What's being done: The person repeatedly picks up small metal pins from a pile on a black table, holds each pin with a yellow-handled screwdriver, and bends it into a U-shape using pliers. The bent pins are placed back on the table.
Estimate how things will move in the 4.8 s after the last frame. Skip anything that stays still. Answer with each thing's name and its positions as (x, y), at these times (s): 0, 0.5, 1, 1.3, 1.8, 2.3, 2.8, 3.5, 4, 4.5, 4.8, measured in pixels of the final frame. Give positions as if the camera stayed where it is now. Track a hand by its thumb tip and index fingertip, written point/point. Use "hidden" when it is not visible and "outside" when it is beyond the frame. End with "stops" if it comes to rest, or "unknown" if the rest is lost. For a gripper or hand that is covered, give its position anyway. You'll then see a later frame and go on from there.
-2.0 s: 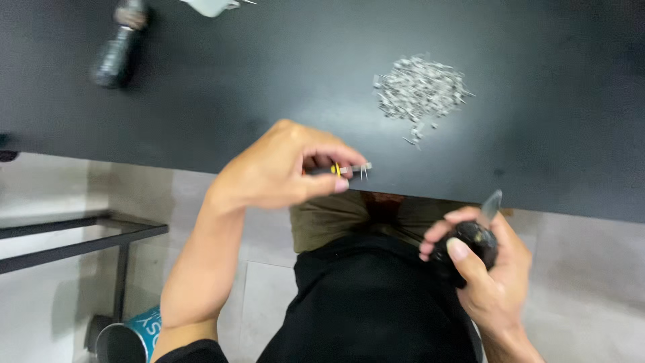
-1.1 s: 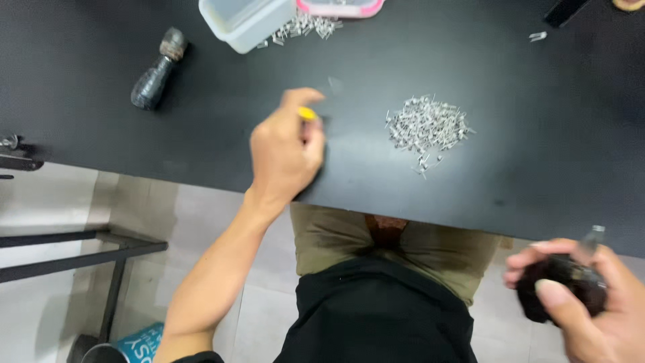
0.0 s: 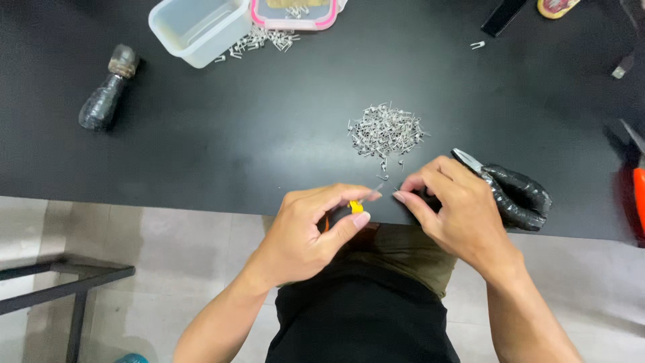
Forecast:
yellow-collared screwdriver: (354, 208) (387, 260) (390, 267) (384, 239) (377, 227) (377, 228) (376, 227) (380, 231) (376, 229) (376, 235) (372, 242)
pliers with black taped handles: (502, 187) (502, 187) (502, 187) (493, 185) (443, 239) (437, 243) (451, 254) (454, 254) (452, 252) (454, 257) (453, 259)
small metal pin: (396, 194) (422, 246) (416, 262) (409, 229) (397, 205) (397, 207) (400, 212) (401, 217) (399, 218) (398, 226) (393, 235)
left hand: (366, 215)/(375, 198) (399, 270)/(412, 258) (401, 279)/(421, 260) (394, 244)/(412, 219) (386, 234)/(401, 196) (385, 236)/(399, 199) (389, 235)/(398, 200) (384, 234)/(398, 207) (383, 237)/(396, 208) (388, 248)/(400, 218) (382, 250)/(393, 242)
right hand: (399, 192)/(408, 192) (419, 255)/(428, 250) (433, 250)/(451, 232) (503, 217)/(500, 160) (444, 230)/(442, 205) (439, 231)/(436, 207) (460, 243)/(448, 224) (457, 252)/(444, 227) (467, 254)/(442, 225) (467, 250)/(443, 229) (462, 254)/(440, 235)

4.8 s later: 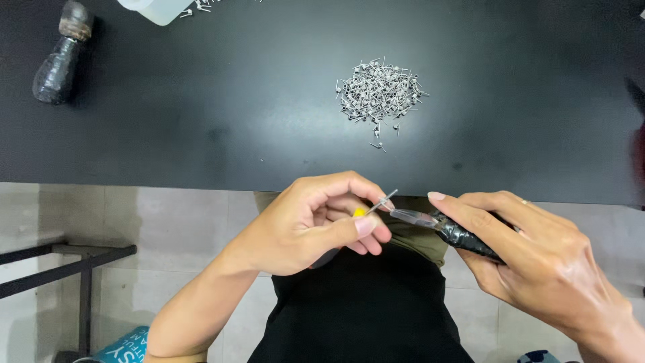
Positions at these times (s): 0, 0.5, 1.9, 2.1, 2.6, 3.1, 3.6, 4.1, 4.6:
yellow-collared screwdriver: (360, 214) (366, 211) (367, 284) (373, 295) (375, 284) (370, 280) (373, 291) hidden hidden
pliers with black taped handles: (450, 230) (451, 231) (467, 279) (456, 275) (459, 275) (464, 274) (486, 263) (460, 278) (458, 277)
small metal pin: (385, 205) (382, 208) (369, 287) (373, 300) (377, 287) (372, 282) (376, 292) stops
left hand: (371, 222)/(384, 213) (371, 209)/(378, 212) (374, 279)/(370, 270) (380, 291)/(374, 283) (377, 267)/(376, 271) (371, 262)/(370, 267) (375, 278)/(371, 277) (378, 274)/(372, 281) (373, 275)/(369, 283)
right hand: (461, 223)/(438, 203) (456, 228)/(439, 203) (441, 254)/(429, 255) (433, 260)/(413, 259) (448, 257)/(417, 247) (463, 258)/(425, 248) (467, 240)/(447, 232) (435, 262)/(414, 260) (444, 252)/(414, 258)

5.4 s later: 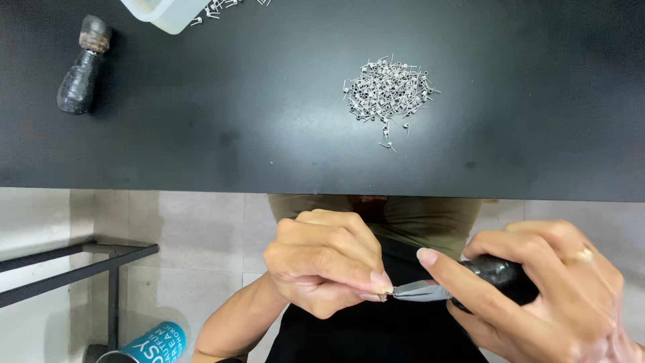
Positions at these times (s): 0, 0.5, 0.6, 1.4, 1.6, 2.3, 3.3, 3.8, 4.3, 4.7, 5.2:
yellow-collared screwdriver: hidden hidden hidden hidden hidden (384, 240) (365, 206) (362, 211) stops
pliers with black taped handles: (474, 280) (472, 278) (471, 278) (474, 282) (494, 259) (470, 227) (396, 261) (398, 262) stops
small metal pin: (385, 295) (389, 291) (389, 290) (386, 296) (387, 298) (418, 237) (395, 203) (390, 207) (389, 212) (387, 211) (393, 210)
left hand: (388, 285)/(380, 284) (390, 275)/(386, 279) (390, 274)/(386, 278) (389, 289)/(384, 286) (388, 291)/(383, 287) (389, 248)/(425, 237) (379, 215)/(393, 201) (375, 217)/(388, 204) (376, 221)/(389, 211) (372, 219)/(385, 209) (377, 222)/(392, 210)
right hand: (480, 255)/(429, 259) (478, 260)/(428, 255) (473, 260)/(428, 253) (477, 265)/(430, 260) (468, 260)/(446, 241) (419, 244)/(441, 219) (391, 261)/(365, 250) (391, 270)/(370, 255) (397, 266)/(375, 257) (398, 272)/(377, 261) (395, 268)/(373, 260)

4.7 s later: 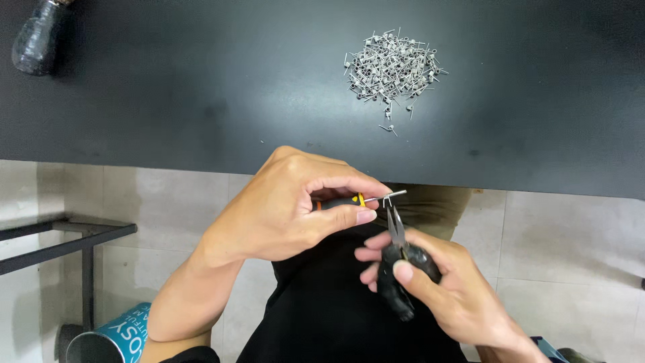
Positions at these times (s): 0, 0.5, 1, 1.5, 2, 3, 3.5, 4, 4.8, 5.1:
yellow-collared screwdriver: (359, 201) (364, 201) (365, 209) (367, 215) (281, 139) (291, 116) (349, 167) (386, 222) (380, 199) (378, 188)
pliers with black taped handles: (402, 259) (399, 256) (433, 243) (449, 222) (424, 240) (507, 143) (553, 151) (553, 151) (535, 149) (472, 210)
small metal pin: (386, 200) (392, 199) (396, 213) (399, 220) (316, 135) hidden hidden hidden hidden hidden
small metal pin: (390, 128) (390, 128) (390, 128) (390, 128) (390, 128) (390, 128) (392, 143) (429, 208) (412, 188) (408, 165)
left hand: (371, 208)/(384, 198) (376, 211)/(393, 199) (380, 222)/(396, 208) (381, 229)/(403, 222) (292, 148)/(318, 132) (304, 126)/(314, 102) (360, 179)/(372, 158) (397, 234)/(417, 220) (391, 205)/(419, 173) (388, 196)/(417, 151)
right hand: (394, 264)/(371, 250) (391, 260)/(367, 249) (427, 241)/(407, 227) (400, 221)/(416, 211) (404, 241)/(400, 229) (476, 138)/(480, 115) (402, 137)/(408, 148) (426, 216)/(438, 213) (535, 182)/(546, 113) (449, 200)/(456, 166)

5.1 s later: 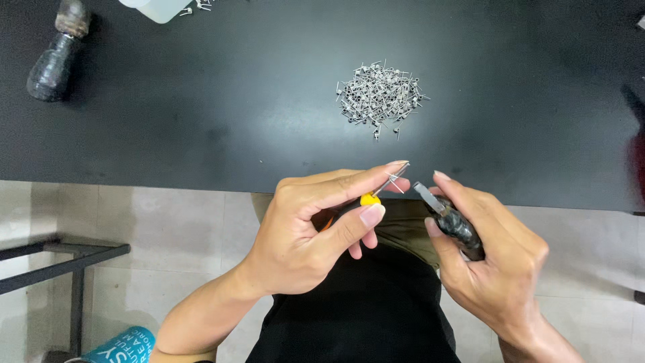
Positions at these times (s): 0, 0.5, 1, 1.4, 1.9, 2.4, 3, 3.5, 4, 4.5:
yellow-collared screwdriver: (368, 202) (369, 206) (365, 205) (371, 203) (373, 202) (371, 206) (369, 208) (358, 214) (375, 211) (375, 212)
pliers with black taped handles: (453, 221) (438, 226) (444, 233) (456, 236) (457, 229) (455, 232) (455, 233) (454, 236) (452, 240) (449, 250)
small metal pin: (394, 180) (395, 185) (393, 186) (398, 187) (398, 190) (396, 197) (393, 197) (386, 209) (383, 211) (381, 214)
left hand: (377, 209)/(401, 168) (377, 213)/(398, 174) (375, 212)/(395, 174) (374, 204)/(392, 175) (380, 208)/(394, 177) (382, 218)/(397, 184) (385, 224)/(395, 183) (378, 219)/(380, 215) (371, 212)/(377, 215) (367, 210)/(378, 208)
right hand: (434, 213)/(439, 182) (431, 214)/(430, 189) (433, 220)/(435, 202) (449, 233)/(445, 208) (453, 225)/(441, 202) (458, 229)/(442, 205) (469, 227)/(443, 203) (464, 225)/(443, 207) (456, 229)/(441, 210) (453, 244)/(438, 220)

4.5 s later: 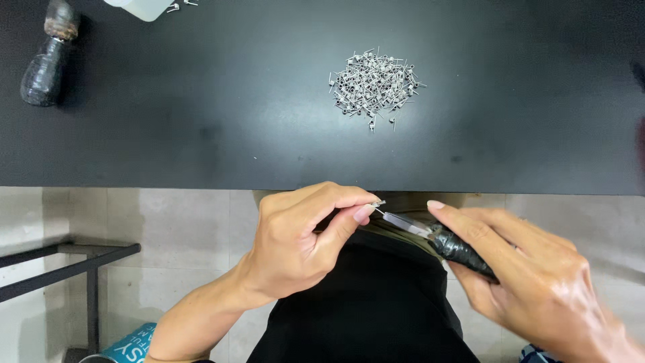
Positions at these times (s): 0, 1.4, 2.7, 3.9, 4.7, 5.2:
yellow-collared screwdriver: (370, 206) (372, 285) (374, 293) hidden hidden hidden
pliers with black taped handles: (446, 242) (454, 274) (478, 267) (456, 273) stops
small metal pin: (377, 207) (373, 287) (377, 294) (371, 291) (373, 286) (375, 284)
left hand: (361, 204)/(373, 201) (374, 270)/(371, 270) (373, 277)/(372, 280) (370, 283)/(366, 282) (377, 275)/(370, 275) (377, 271)/(372, 274)
right hand: (453, 235)/(437, 211) (450, 254)/(412, 244) (460, 239)/(438, 234) (437, 259)/(412, 254) (465, 249)/(411, 251) (454, 249)/(412, 244)

